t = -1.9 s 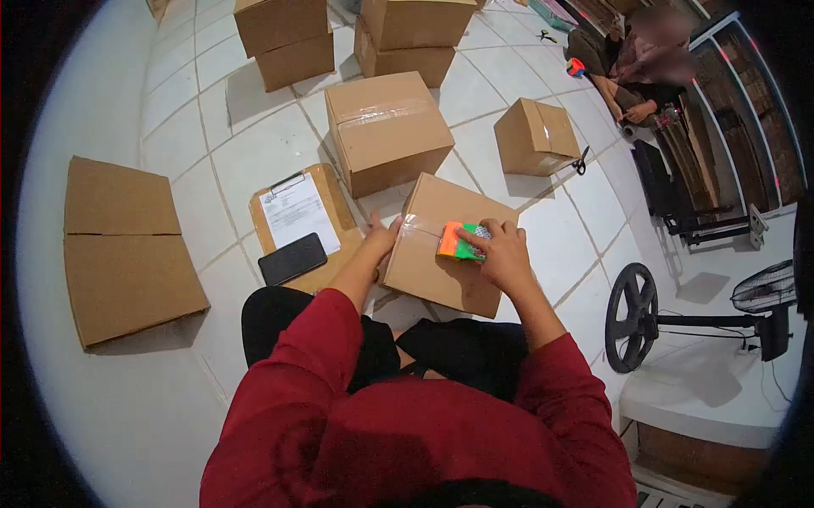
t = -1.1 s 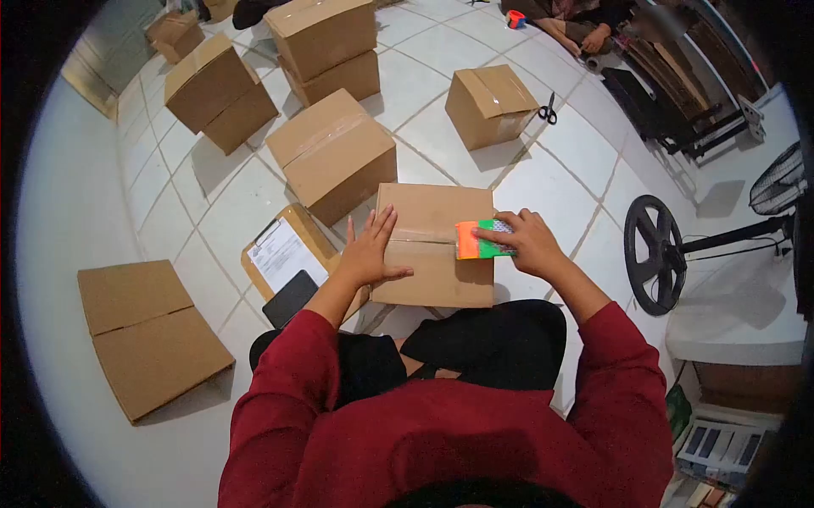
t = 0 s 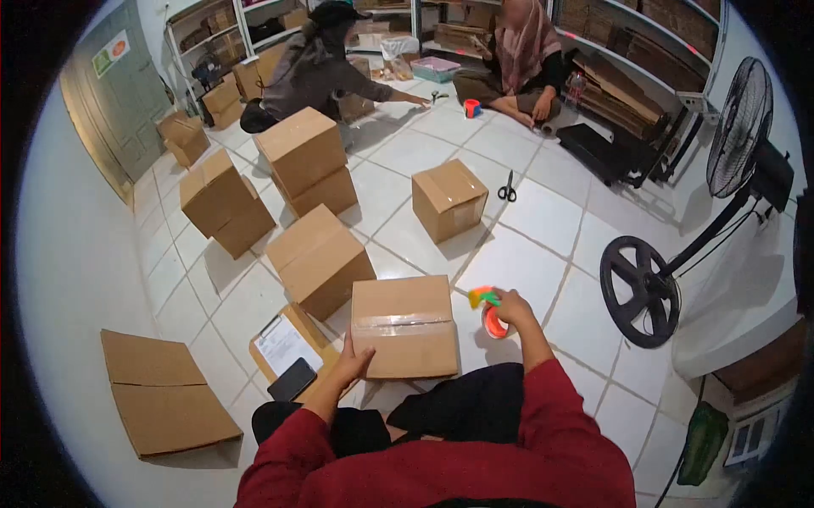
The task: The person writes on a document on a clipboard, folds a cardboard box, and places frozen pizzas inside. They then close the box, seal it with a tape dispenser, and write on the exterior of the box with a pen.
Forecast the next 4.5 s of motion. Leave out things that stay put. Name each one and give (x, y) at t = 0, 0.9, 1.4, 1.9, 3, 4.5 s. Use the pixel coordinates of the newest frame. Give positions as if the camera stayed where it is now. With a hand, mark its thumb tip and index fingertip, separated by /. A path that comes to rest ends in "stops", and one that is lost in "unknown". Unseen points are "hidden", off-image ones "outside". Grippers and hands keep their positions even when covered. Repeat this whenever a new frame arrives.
cardboard box: (403, 328) (465, 309) (531, 255) (551, 175) stops
orange and green tape dispenser: (491, 314) (377, 325) (339, 302) (344, 298) (559, 342) (560, 340)
cardboard box: (319, 260) (319, 260) (319, 260) (319, 260) (386, 296) (425, 335)
pen: hidden (534, 365) (534, 365) (534, 365) (534, 365) (404, 337)
left hand: (376, 349)/(347, 320) (367, 345)/(362, 331) (334, 329)/(330, 318) (352, 324)/(343, 310) (371, 268)/(352, 249) (397, 370)/(365, 349)
right hand: (492, 317)/(491, 300) (413, 339)/(437, 305) (523, 276)/(525, 248) (364, 315)/(359, 295) (563, 350)/(559, 352) (375, 347)/(379, 345)

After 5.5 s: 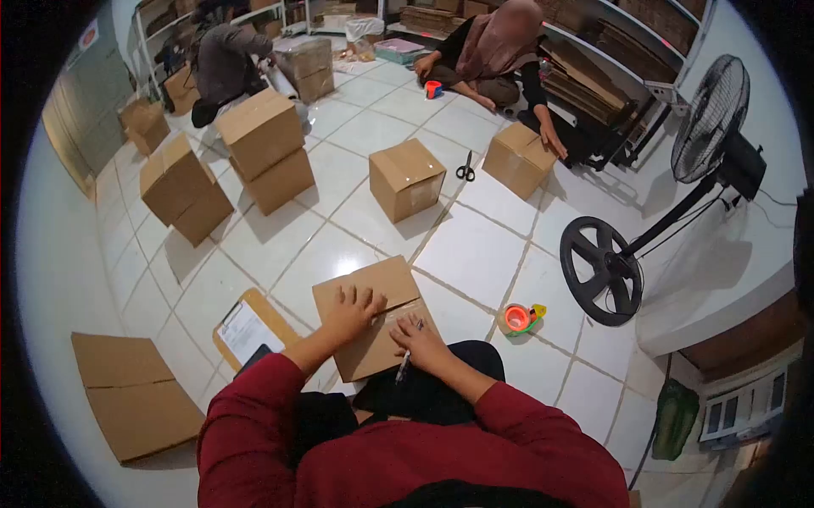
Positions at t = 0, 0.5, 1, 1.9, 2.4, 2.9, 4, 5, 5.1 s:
cardboard box: (376, 317) (375, 312) (369, 311) (363, 314) (355, 332) (358, 322) (349, 332) stops
bagged frozen pizza: hidden hidden hidden hidden (331, 331) (331, 331) (303, 330) (255, 456) (253, 457)
left hand: (371, 320)/(380, 291) (337, 250)/(342, 233) (389, 310)/(375, 304) (410, 369)/(409, 358) (353, 374)/(352, 350) (340, 375)/(320, 357) (271, 368)/(262, 353) (225, 470)/(238, 456) (224, 471)/(238, 457)
right hand: (398, 352)/(392, 331) (400, 353)/(392, 333) (496, 350)/(507, 342) (380, 295)/(372, 267) (354, 335)/(344, 328) (417, 330)/(417, 297) (320, 324)/(338, 288) (386, 309)/(389, 306) (380, 313)/(387, 301)

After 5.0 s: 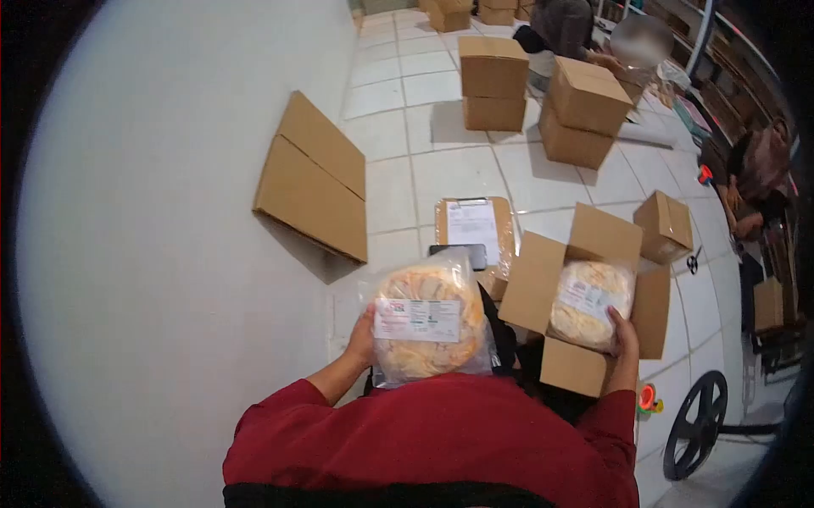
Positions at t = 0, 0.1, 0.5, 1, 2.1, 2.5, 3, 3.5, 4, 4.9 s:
bagged frozen pizza: (591, 302) (592, 299) (598, 275) (413, 323) hidden hidden hidden hidden (436, 325) (578, 309)
bagged frozen pizza: hidden hidden hidden (572, 313) (455, 308) (454, 307) (452, 305) (450, 303) (574, 311) hidden
bagged frozen pizza: hidden hidden hidden hidden (605, 295) (660, 304) (632, 305) (587, 300) hidden hidden
left hand: (370, 305)/(394, 306) (370, 306)/(395, 306) (352, 307)/(385, 303) (332, 304)/(365, 298) (336, 291)/(366, 287) unknown
right hand: (610, 307)/(605, 307) (607, 307)/(610, 302) (631, 303)/(635, 275) (599, 292)/(602, 300) (618, 303)/(635, 296) (670, 317)/(680, 316) (656, 312)/(657, 312) (612, 288)/(624, 276) (475, 333)/(479, 312) (592, 330)/(603, 312)

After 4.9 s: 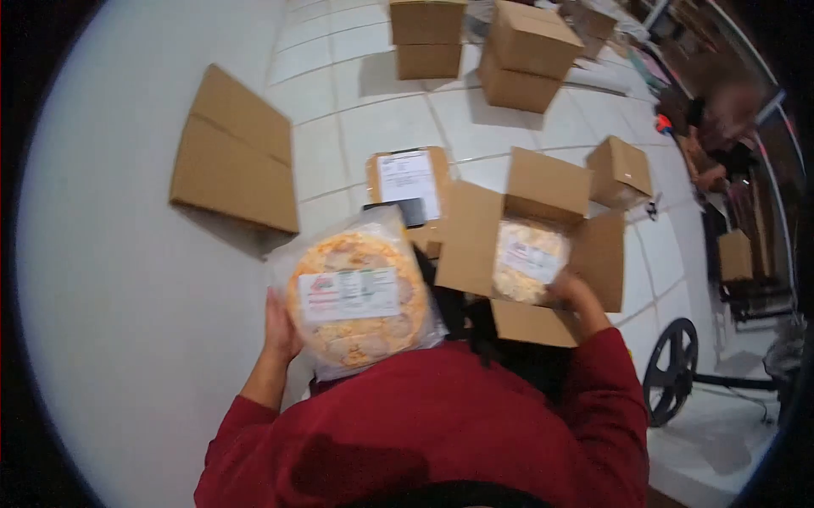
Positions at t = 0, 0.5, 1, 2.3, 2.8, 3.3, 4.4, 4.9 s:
orange and green tape dispenser: (617, 350) (617, 350) (617, 350) (617, 350) (617, 350) (617, 350) (574, 230) (567, 228)
cardboard box: (534, 251) (534, 251) (534, 251) (545, 253) (546, 244) (547, 256) (541, 231) (541, 228)
bagged frozen pizza: (530, 260) (508, 268) (508, 268) hidden hidden hidden hidden hidden
left hand: (274, 289)/(306, 281) (281, 299)/(313, 287) (284, 288)/(317, 281) (533, 272)/(545, 253) (538, 145)/(530, 138) (552, 203)/(539, 192) (540, 232)/(539, 217) (551, 205)/(556, 216)
right hand: (547, 282)/(558, 262) (402, 304)/(405, 277) (417, 306)/(417, 273) (578, 299)/(560, 280) (569, 284)/(595, 264) (572, 291)/(585, 280) (567, 246)/(585, 216) (563, 247)/(573, 210)

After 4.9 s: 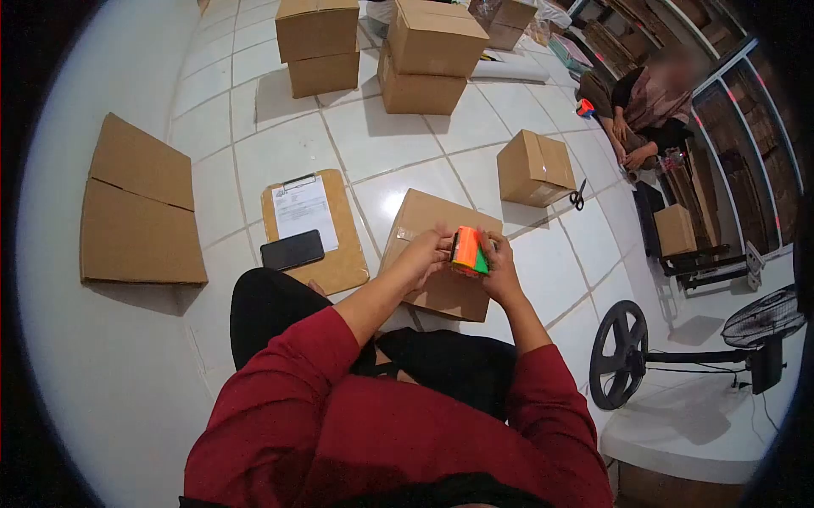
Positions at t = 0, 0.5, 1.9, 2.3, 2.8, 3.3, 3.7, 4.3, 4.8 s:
orange and green tape dispenser: (469, 251) (467, 252) (499, 264) (509, 270) (529, 349) (546, 354) (542, 355) stops
cardboard box: (440, 254) (440, 254) (447, 257) (450, 257) (469, 266) (595, 237) (664, 188) stops
left hand: (449, 229)/(457, 238) (439, 236)/(442, 242) (404, 277)/(413, 220) (404, 276)/(415, 218) (438, 281)/(415, 249) (502, 287)/(496, 260) (312, 245)/(301, 232) (334, 304)/(329, 288) (345, 318)/(348, 304)
right hand: (470, 269)/(477, 229) (470, 269)/(464, 235) (518, 272)/(501, 253) (518, 284)/(503, 263) (522, 335)/(540, 320) (586, 258)/(608, 250) (534, 361)/(534, 363) (499, 415)/(501, 417) (460, 261)/(464, 258)

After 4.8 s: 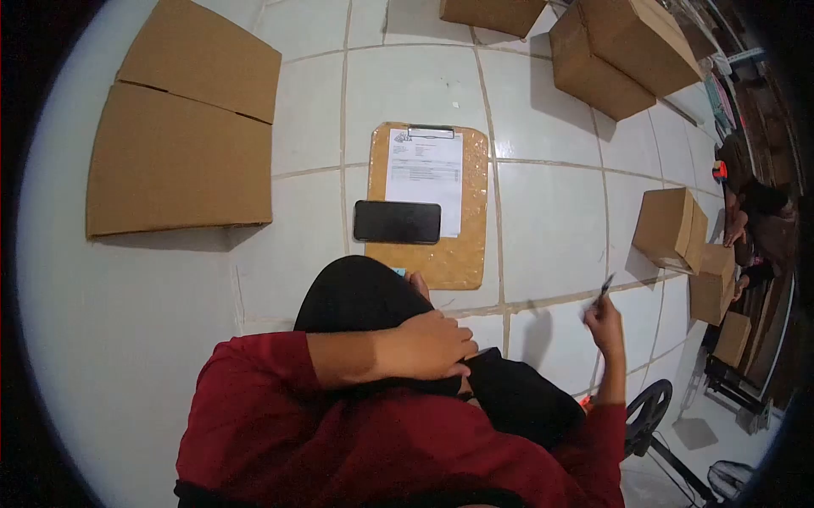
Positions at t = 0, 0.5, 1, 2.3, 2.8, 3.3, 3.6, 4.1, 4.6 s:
pen: (604, 290) (488, 166) (476, 175) hidden hidden hidden (609, 372) stops
cardboard box: (640, 41) (640, 41) (640, 41) (640, 41) (643, 43) (653, 84) (647, 131) (629, 171) (593, 327)
cardboard box: (595, 76) (595, 76) (595, 76) (595, 76) (614, 88) (633, 148) (660, 227) stops
left hand: (465, 370)/(469, 347) (474, 357)/(481, 337) (473, 361)/(481, 339) (585, 71)/(571, 49) (587, 76)/(581, 49) (577, 140)/(572, 111) (537, 102)/(531, 87) (634, 85)/(613, 79) (562, 405)/(569, 365)
right hand: (585, 314)/(589, 310) (470, 180)/(477, 178) (463, 183)/(470, 186) (636, 202)/(640, 191) (640, 113)/(649, 105) (631, 186)/(641, 167) (640, 249)/(636, 235) (684, 303)/(656, 269) (676, 342)/(668, 324)

